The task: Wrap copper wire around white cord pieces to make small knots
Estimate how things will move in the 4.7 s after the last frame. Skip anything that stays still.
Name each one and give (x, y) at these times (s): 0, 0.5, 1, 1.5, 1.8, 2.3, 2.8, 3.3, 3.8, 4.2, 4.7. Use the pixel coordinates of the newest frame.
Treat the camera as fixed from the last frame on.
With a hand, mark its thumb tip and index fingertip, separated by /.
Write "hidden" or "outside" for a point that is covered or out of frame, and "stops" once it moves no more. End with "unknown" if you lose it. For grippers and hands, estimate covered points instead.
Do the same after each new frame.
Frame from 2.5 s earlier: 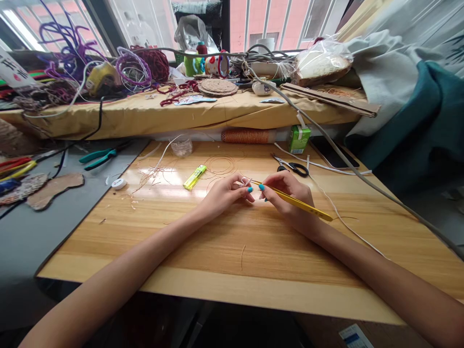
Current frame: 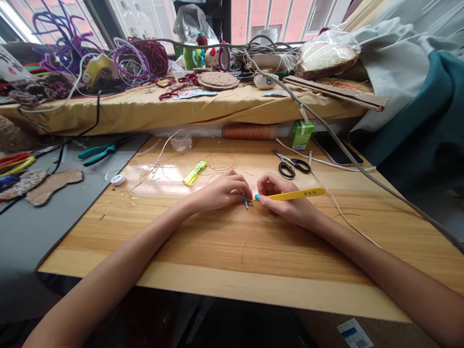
small white cord knot: (248, 203) (248, 204) (248, 205) (249, 204) (250, 204) (252, 212) (253, 211) (253, 211) (255, 208) stops

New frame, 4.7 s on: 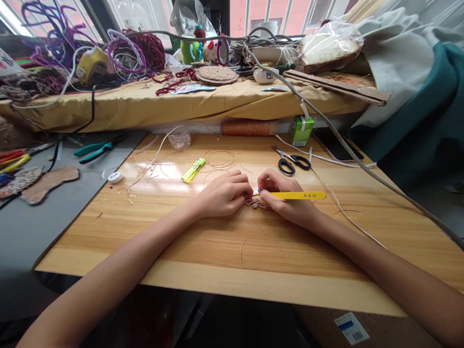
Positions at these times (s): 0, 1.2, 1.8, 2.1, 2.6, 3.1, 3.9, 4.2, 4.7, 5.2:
yellow tweezers: (289, 195) (301, 208) (293, 184) (295, 182) (293, 180) (254, 202) (256, 193) stops
small white cord knot: (255, 203) (255, 190) (249, 173) (242, 146) hidden hidden hidden hidden hidden hidden
long white cord piece: (337, 201) (337, 201) (337, 201) (337, 201) (337, 201) (337, 201) (295, 176) (270, 223) (261, 233) (264, 243)
left hand: (243, 195)/(250, 201) (245, 183)/(250, 180) (245, 170)/(246, 177) (226, 151)/(227, 153) (174, 129)/(174, 129) (237, 180)/(237, 177) (242, 177)/(245, 177) (257, 182)/(258, 187) (240, 172)/(239, 179) (230, 166)/(231, 172)
right hand: (263, 193)/(263, 191) (268, 188)/(267, 190) (262, 175)/(258, 175) (262, 172)/(257, 173) (263, 172)/(259, 171) (262, 183)/(252, 179) (283, 165)/(282, 178) (249, 192)/(250, 203) (244, 213)/(255, 221) (244, 226)/(261, 230)

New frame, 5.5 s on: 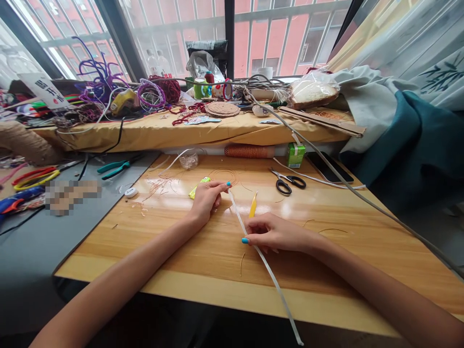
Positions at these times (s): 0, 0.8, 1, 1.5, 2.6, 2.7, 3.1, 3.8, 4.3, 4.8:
long white cord piece: (260, 254) (216, 201) (160, 164) (224, 196) (259, 220) (262, 218) (270, 215) (260, 193) (256, 195) (254, 193)
left hand: (230, 183)/(231, 189) (183, 157)/(185, 159) (156, 151)/(155, 152) (214, 172)/(216, 174) (250, 199)/(262, 193) (256, 202)/(265, 197) (258, 206)/(262, 206) (255, 194)/(253, 194) (249, 185)/(250, 185) (245, 182)/(243, 186)
right hand: (244, 240)/(259, 245) (243, 244)/(261, 246) (243, 252)/(260, 252) (254, 211)/(228, 217) (267, 188)/(261, 183) (269, 186)/(263, 183) (265, 189)/(259, 186) (258, 195)/(248, 194) (255, 203)/(241, 199) (255, 201)/(242, 199)

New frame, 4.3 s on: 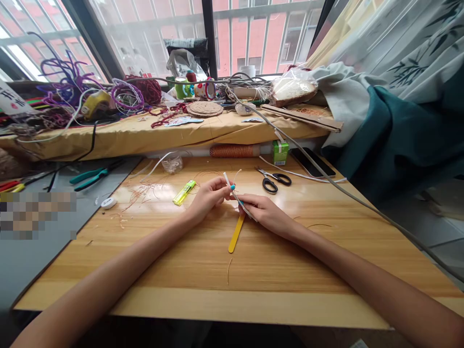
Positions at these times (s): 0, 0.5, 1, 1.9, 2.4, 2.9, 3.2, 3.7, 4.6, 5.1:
long white cord piece: (237, 197) (236, 196) (237, 196) (238, 202) (240, 201) (245, 193) (247, 191) (246, 192) (249, 186) (249, 186)
left hand: (233, 186)/(235, 186) (229, 183)/(227, 188) (231, 184)/(224, 194) (235, 192)/(231, 193) (234, 198)/(237, 199) (240, 207)/(244, 206) (240, 207)/(244, 207) (239, 205)/(242, 201) (239, 200)/(243, 200) (238, 199)/(243, 201)
right hand: (240, 204)/(226, 201) (239, 202)/(227, 201) (238, 203)/(230, 202) (237, 208)/(230, 211) (239, 207)/(231, 208) (240, 199)/(237, 199) (243, 196)/(236, 194) (244, 192)/(238, 191) (245, 190)/(243, 192) (246, 189)/(241, 186)

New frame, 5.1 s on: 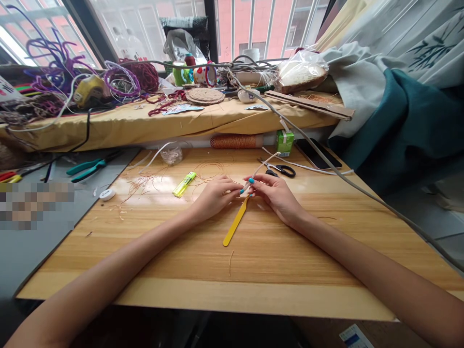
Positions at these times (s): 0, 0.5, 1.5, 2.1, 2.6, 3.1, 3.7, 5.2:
long white cord piece: (252, 178) (253, 178) (253, 178) (254, 179) (245, 193) (252, 179) (259, 182) (241, 206)
right hand: (249, 181)/(244, 178) (248, 182)/(246, 185) (248, 181)/(245, 184) (248, 182)/(247, 185) (248, 184)/(247, 193) (258, 169)/(256, 190) (252, 176)/(246, 192) (242, 189)/(246, 198)

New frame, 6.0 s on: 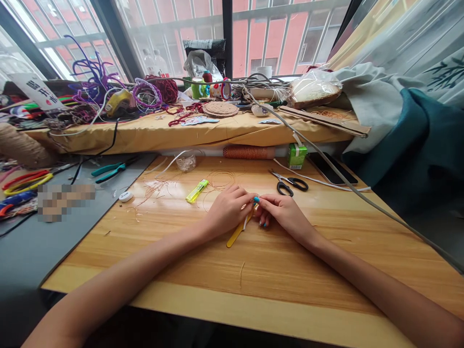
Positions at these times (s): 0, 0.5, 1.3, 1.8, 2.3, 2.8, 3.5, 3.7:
long white cord piece: (249, 215) (257, 200) (260, 208) (257, 202) (255, 200) (255, 201) stops
left hand: (254, 203)/(257, 201) (254, 201)/(261, 190) (257, 204)/(261, 190) (253, 196)/(254, 197) (252, 196)/(255, 199) (253, 197)/(254, 199) (257, 204)/(257, 202) (256, 202)/(258, 201)
right hand: (255, 199)/(257, 212) (259, 194)/(259, 206) (261, 196)/(254, 202) (254, 202)/(251, 210) (258, 201)/(250, 211) (258, 199)/(258, 210) (258, 200)/(262, 214) (258, 200)/(262, 215)

